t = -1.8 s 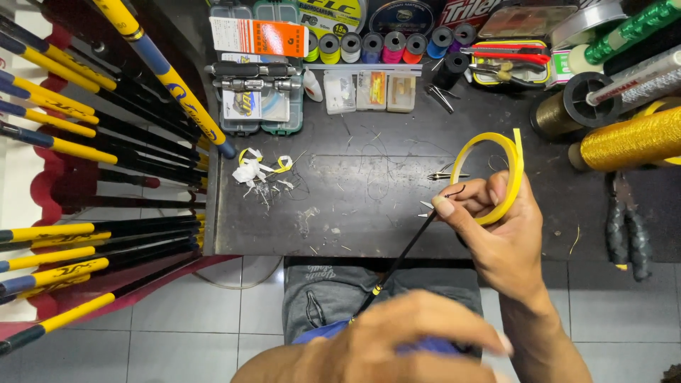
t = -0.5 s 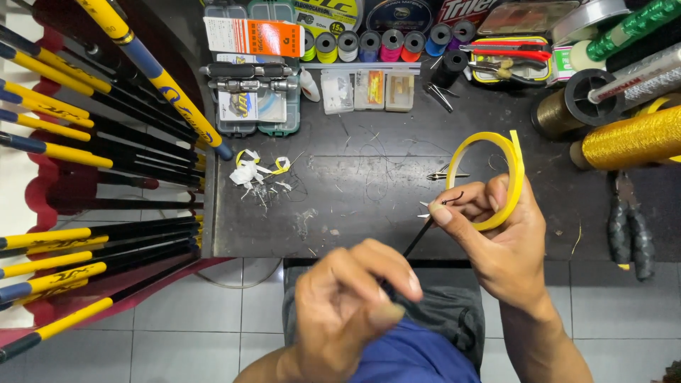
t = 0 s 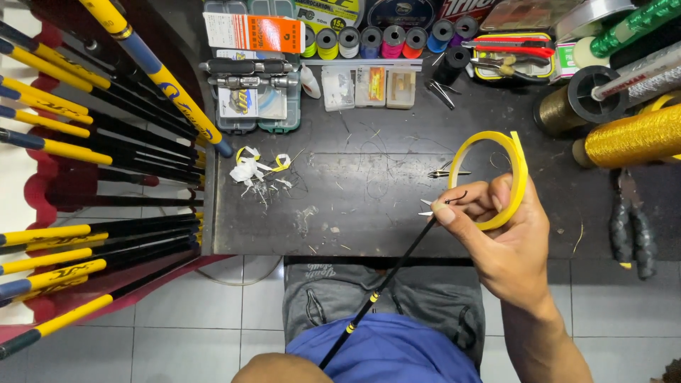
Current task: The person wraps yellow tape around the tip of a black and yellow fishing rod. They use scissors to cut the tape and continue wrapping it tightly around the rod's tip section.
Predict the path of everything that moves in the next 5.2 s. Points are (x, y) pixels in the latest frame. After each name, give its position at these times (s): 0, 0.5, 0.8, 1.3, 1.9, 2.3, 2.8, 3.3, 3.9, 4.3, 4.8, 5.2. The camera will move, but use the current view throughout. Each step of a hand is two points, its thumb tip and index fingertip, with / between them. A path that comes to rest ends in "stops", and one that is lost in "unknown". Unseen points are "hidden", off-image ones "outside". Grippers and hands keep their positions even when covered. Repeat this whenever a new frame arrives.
thin black fishing rod with yellow bands: (387, 280) (388, 281) (419, 241) (416, 199) (389, 259) (387, 268) (388, 270) (389, 271) (371, 275) (381, 280) (379, 286) (379, 299)
narrow yellow tape roll: (488, 181) (490, 181) (490, 181) (462, 192) (450, 231) (443, 228) (443, 229) (444, 228) (459, 226) (454, 228) (450, 228) (443, 232)
right hand: (442, 213)/(498, 207) (445, 214)/(499, 208) (444, 216)/(500, 210) (509, 204)/(460, 215) (452, 244)/(451, 222) (442, 247)/(442, 223) (443, 245)/(444, 222) (440, 248)/(440, 225) (451, 234)/(446, 235) (445, 236)/(448, 252) (442, 238)/(446, 256) (437, 242)/(440, 255)

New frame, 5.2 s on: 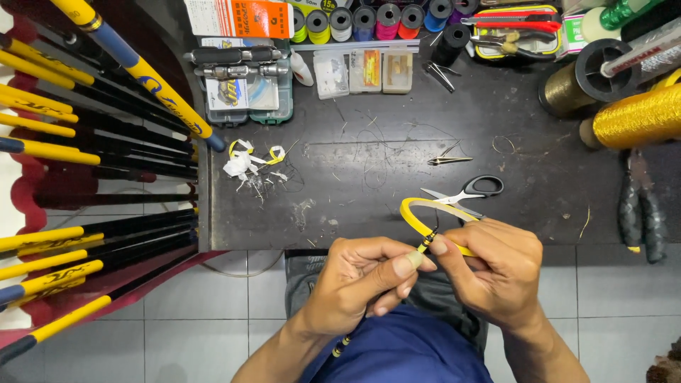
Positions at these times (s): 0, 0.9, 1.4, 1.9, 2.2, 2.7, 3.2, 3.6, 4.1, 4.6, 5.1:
thin black fishing rod with yellow bands: (376, 299) (369, 262) (362, 267) (369, 276) (376, 274) (365, 257) (361, 257) (358, 263) (369, 263) (370, 270) (384, 241)
narrow yellow tape roll: (442, 227) (418, 248) (398, 234) (407, 233) (414, 228) (397, 221) (402, 224) (420, 213) (438, 204) (449, 173) (454, 155)
black-handled scissors: (464, 196) (464, 196) (460, 207) (496, 224) (478, 217) (493, 203) (456, 215) (458, 207) stops
left hand: (409, 263)/(431, 267) (412, 235)/(404, 246) (406, 235)/(405, 234) (417, 239)/(415, 236) (424, 239)/(417, 236) (404, 228)/(401, 230) (403, 228)/(402, 228) (388, 219)/(395, 206) (382, 218)/(406, 223) (397, 227)/(408, 229) (390, 246)/(381, 264)
right hand: (435, 237)/(439, 251) (469, 201)/(463, 186) (495, 226)/(471, 189) (538, 233)/(482, 197) (526, 225)/(485, 199) (521, 227)/(490, 179) (449, 234)/(441, 199) (420, 247)/(411, 255) (434, 225)/(419, 233) (428, 208)/(454, 208) (422, 187)/(468, 185)

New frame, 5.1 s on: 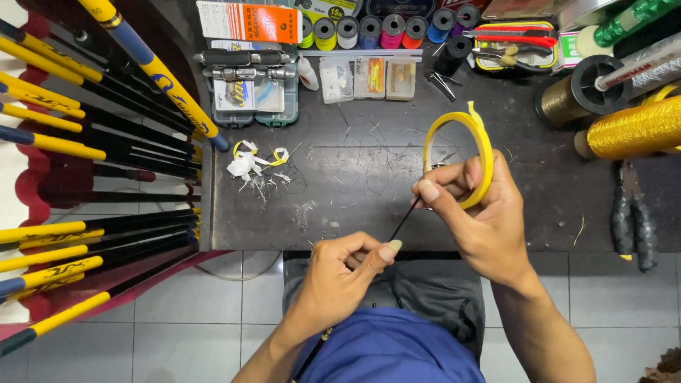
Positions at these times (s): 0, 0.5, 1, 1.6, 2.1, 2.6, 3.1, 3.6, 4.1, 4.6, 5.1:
thin black fishing rod with yellow bands: (388, 243) (375, 264) (378, 265) (374, 267) (374, 267) (374, 269) (374, 271) (373, 278) (373, 282) (371, 288) (367, 288)
narrow yellow tape roll: (459, 160) (466, 178) (462, 228) (449, 233) (448, 231) (449, 228) (450, 226) (452, 220) (448, 225) stops
left hand: (393, 247)/(384, 266) (411, 234)/(407, 226) (406, 235)/(404, 210) (405, 236)/(404, 213) (403, 235)/(404, 212) (403, 235)/(407, 216) (401, 234)/(407, 211) (404, 243)/(415, 220) (401, 246)/(414, 224) (406, 251)/(415, 224) (409, 248)/(395, 244)
right hand: (427, 191)/(472, 189) (475, 202)/(480, 218) (472, 257)/(461, 246) (466, 258)/(448, 247) (466, 251)/(448, 244) (466, 248)/(449, 241) (466, 245)/(450, 238) (438, 228)/(455, 257) (440, 233)/(466, 269) stops

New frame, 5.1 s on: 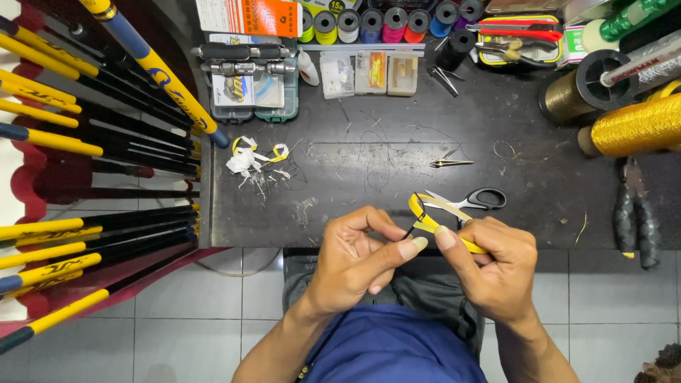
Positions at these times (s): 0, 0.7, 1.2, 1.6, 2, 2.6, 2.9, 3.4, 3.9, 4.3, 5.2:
thin black fishing rod with yellow bands: (369, 287) (370, 291) (370, 281) (355, 269) (352, 269) (375, 273) (380, 274) (388, 277) (365, 251) (367, 253) (366, 297)
narrow yellow tape roll: (449, 223) (447, 224) (443, 225) (415, 238) (414, 231) (429, 231) (435, 230) (444, 235) (407, 216) (410, 219) (467, 192)
black-handled scissors: (467, 205) (467, 205) (467, 205) (467, 205) (460, 212) (504, 228) (478, 223) (465, 225) (478, 206) (454, 198) (454, 198)
left hand: (411, 247)/(398, 243) (409, 246)/(419, 254) (427, 239)/(418, 232) (404, 227)/(394, 231) (401, 234)/(394, 231) (418, 240)/(412, 239) (424, 242)/(418, 240) (432, 247)/(428, 245) (400, 230)/(388, 237) (403, 230)/(393, 236) (402, 261)/(388, 197)
right hand: (442, 231)/(465, 268) (440, 232)/(456, 263) (442, 234)/(456, 263) (472, 216)/(465, 193) (479, 234)/(469, 197) (546, 239)/(491, 201) (525, 227)/(473, 209) (516, 225)/(498, 218) (489, 233)/(490, 198) (447, 244)/(435, 212) (428, 239)/(413, 237)

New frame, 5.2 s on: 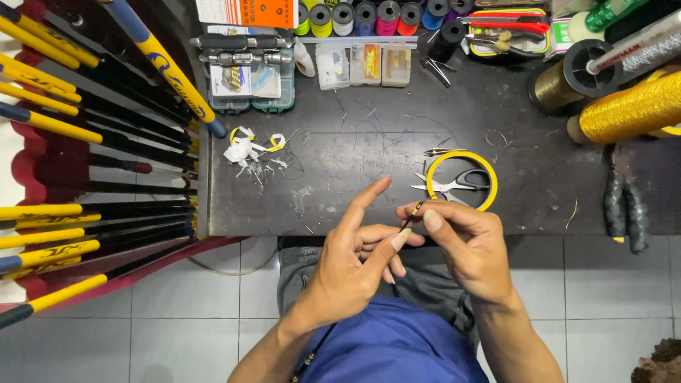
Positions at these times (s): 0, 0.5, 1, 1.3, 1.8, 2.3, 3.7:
thin black fishing rod with yellow bands: (367, 274) (373, 258) (392, 247) (392, 232) (393, 194) (373, 196) (380, 181)
left hand: (402, 237)/(388, 178) (401, 234)/(390, 183) (350, 320)/(350, 304) (346, 304)/(348, 308) (376, 242)/(375, 219) (391, 171)/(397, 171) (398, 153)/(403, 151)
right hand: (427, 218)/(412, 217) (420, 204)/(418, 205) (448, 170)/(455, 174) (460, 143)/(457, 140) (430, 141)/(432, 123) (450, 149)/(447, 131) (680, 138)/outside

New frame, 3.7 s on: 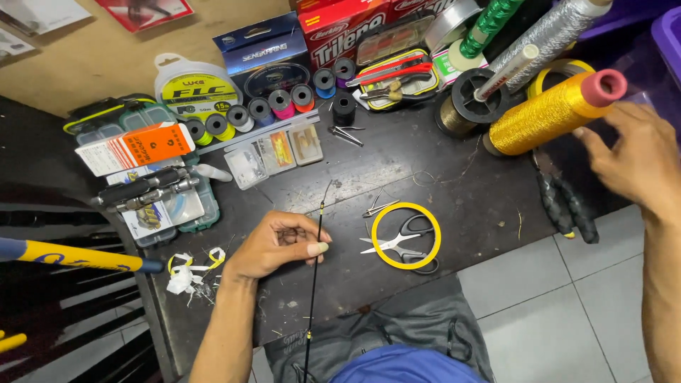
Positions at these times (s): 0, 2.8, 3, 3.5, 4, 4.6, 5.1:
thin black fishing rod with yellow bands: (314, 285) (318, 285) (317, 285) (317, 287) (316, 287) (304, 289) (268, 273)
wider yellow tape roll: (561, 85) (561, 85) (561, 85) (561, 85) (561, 85) (592, 144) (409, 180)
left hand: (322, 250)/(328, 242) (326, 247)/(333, 236) (325, 247)/(332, 237) (324, 249)/(331, 239) (324, 250)/(331, 242) (315, 242)/(321, 233) (278, 189)/(286, 180)

